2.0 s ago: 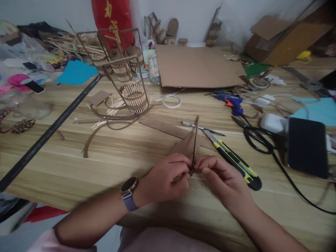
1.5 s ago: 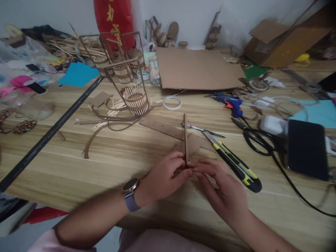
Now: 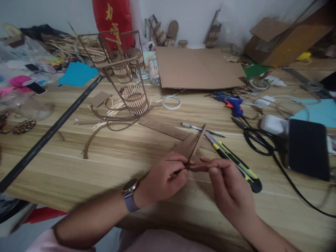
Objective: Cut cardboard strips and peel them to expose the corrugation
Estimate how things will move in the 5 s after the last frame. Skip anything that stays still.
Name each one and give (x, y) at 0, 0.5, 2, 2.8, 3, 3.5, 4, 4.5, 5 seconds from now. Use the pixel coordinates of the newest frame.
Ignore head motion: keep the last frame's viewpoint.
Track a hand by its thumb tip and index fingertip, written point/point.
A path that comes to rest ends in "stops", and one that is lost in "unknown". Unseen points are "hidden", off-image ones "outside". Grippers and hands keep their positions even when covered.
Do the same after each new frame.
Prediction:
narrow corrugated cardboard strip: (195, 150) (190, 148) (196, 152) (193, 153) (192, 154) (191, 154) (191, 158) (191, 158) (193, 161)
thin brown paper liner strip: (202, 165) (204, 170) (208, 160) (212, 162) (215, 160) (218, 181) (222, 165) (219, 183) (229, 169)
left hand: (187, 170)/(186, 181) (193, 172)/(185, 180) (192, 175)/(189, 184) (190, 174)/(186, 186) (192, 176)/(188, 186) (191, 173)/(186, 185) (193, 177)/(183, 188) (190, 173)/(184, 185) (192, 179)/(185, 190)
right hand: (208, 168)/(204, 168) (214, 171)/(208, 171) (206, 161)/(210, 168) (202, 164)/(200, 165) (206, 162)/(203, 162) (194, 173)/(193, 174) (207, 163)/(205, 168) (193, 175)/(192, 175) (209, 166)/(206, 169)

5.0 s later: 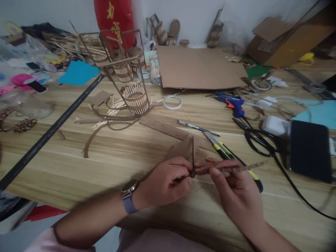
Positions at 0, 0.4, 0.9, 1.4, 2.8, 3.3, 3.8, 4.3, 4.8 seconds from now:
thin brown paper liner strip: (230, 170) (232, 183) (236, 170) (248, 194) (240, 184) (239, 172) (227, 160) (234, 165) (250, 178)
left hand: (193, 179)/(185, 191) (195, 177)/(186, 187) (194, 180)/(184, 191) (193, 176)/(184, 183) (186, 172)/(180, 184) (194, 174)/(186, 186) (191, 177)/(183, 189) (193, 172)/(182, 185) (189, 175)/(186, 188)
right hand: (209, 167)/(207, 169) (195, 177)/(195, 177) (205, 169)/(200, 170) (202, 178)/(201, 180) (203, 174)/(197, 173) (207, 169)/(203, 171) (212, 162)/(208, 169) (206, 173)/(202, 174) (200, 175)/(198, 177)

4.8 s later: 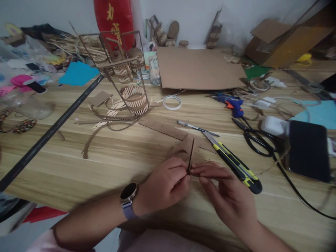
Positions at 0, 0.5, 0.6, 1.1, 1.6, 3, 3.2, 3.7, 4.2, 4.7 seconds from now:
narrow corrugated cardboard strip: (190, 163) (187, 163) (186, 162) (184, 160) (187, 161) (184, 159) stops
thin brown paper liner strip: (249, 178) (255, 178) (252, 177) (251, 193) (254, 180) (249, 180) (249, 181) (250, 181) (238, 171) (235, 191)
left hand: (189, 175)/(186, 188) (193, 175)/(182, 185) (191, 172)/(181, 181) (181, 170)/(180, 180) (184, 169)/(186, 178) (182, 166)/(183, 174) (181, 166)/(184, 169) (180, 166)/(182, 169) (179, 166)/(184, 161) (179, 167)/(187, 161)
right hand: (200, 176)/(198, 177) (202, 175)/(202, 176) (201, 175)/(198, 176) (195, 177)/(191, 181) (198, 177)/(196, 176) (198, 177)/(191, 178) (196, 176)/(189, 180) (197, 177)/(193, 183) (198, 176)/(193, 180) (190, 178)/(185, 178)

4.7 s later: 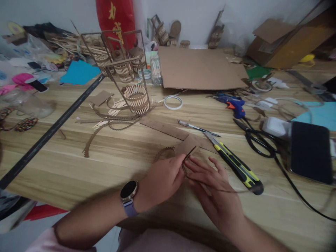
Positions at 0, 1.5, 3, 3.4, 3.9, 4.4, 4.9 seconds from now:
narrow corrugated cardboard strip: (183, 160) (173, 149) (167, 144) (167, 143) (166, 143) (162, 143) (162, 143)
thin brown paper liner strip: (236, 192) (231, 166) (226, 159) (229, 157) (227, 157) (224, 157) (222, 157)
left hand: (180, 167)/(188, 161) (179, 163)/(182, 163) (179, 166)/(181, 165) (181, 164)/(183, 163) (180, 163)/(181, 169) (178, 163)/(179, 169) (178, 163)/(178, 171)
right hand: (191, 178)/(186, 178) (194, 181)/(186, 179) (193, 180)/(191, 183) (193, 178)/(191, 179) (194, 180)/(194, 183) (195, 179)/(194, 180) (200, 176)/(198, 180)

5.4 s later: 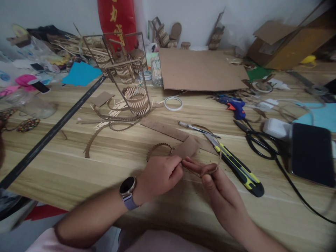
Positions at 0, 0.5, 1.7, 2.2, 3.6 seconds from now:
narrow corrugated cardboard strip: (162, 144) (164, 143) (165, 144) (166, 145) (168, 147)
thin brown paper liner strip: (220, 157) (222, 155) (220, 156) (219, 156) (229, 157)
left hand: (178, 165)/(177, 174) (179, 162)/(180, 172) (180, 170)/(184, 173) (180, 168)/(183, 173) (193, 178)/(180, 188)
right hand: (202, 173)/(200, 182) (201, 177)/(199, 184) (205, 172)/(202, 181) (206, 171)/(202, 180) (193, 176)/(192, 181)

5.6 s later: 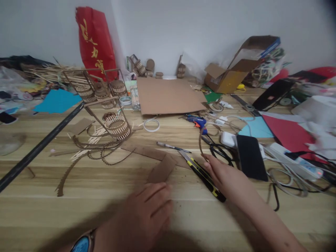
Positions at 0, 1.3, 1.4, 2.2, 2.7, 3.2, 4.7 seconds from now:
narrow corrugated cardboard strip: hidden hidden hidden hidden (111, 151) (117, 161) (117, 161)
wide cardboard strip: (158, 178) (181, 193) (181, 192) (175, 190) (175, 190) (175, 190) hidden
long flat cardboard strip: (155, 154) (155, 154) (155, 154) (159, 155) (162, 156) (179, 176) (164, 179)
yellow and black utility knife: (203, 176) (203, 176) (201, 170) (215, 161) (218, 163) (208, 159) (208, 159)
left hand: (160, 219)/(170, 212) (160, 196)/(164, 195) (162, 194)/(166, 194) (136, 154)/(140, 150) (140, 150)/(144, 149) (161, 179)/(164, 167) (137, 185)/(147, 172)
right hand: (204, 163)/(200, 158) (207, 182)/(197, 170) (197, 173)/(193, 164) (188, 165)/(186, 161) (187, 161)/(186, 159) (211, 189)/(205, 175) (198, 178)/(192, 168)

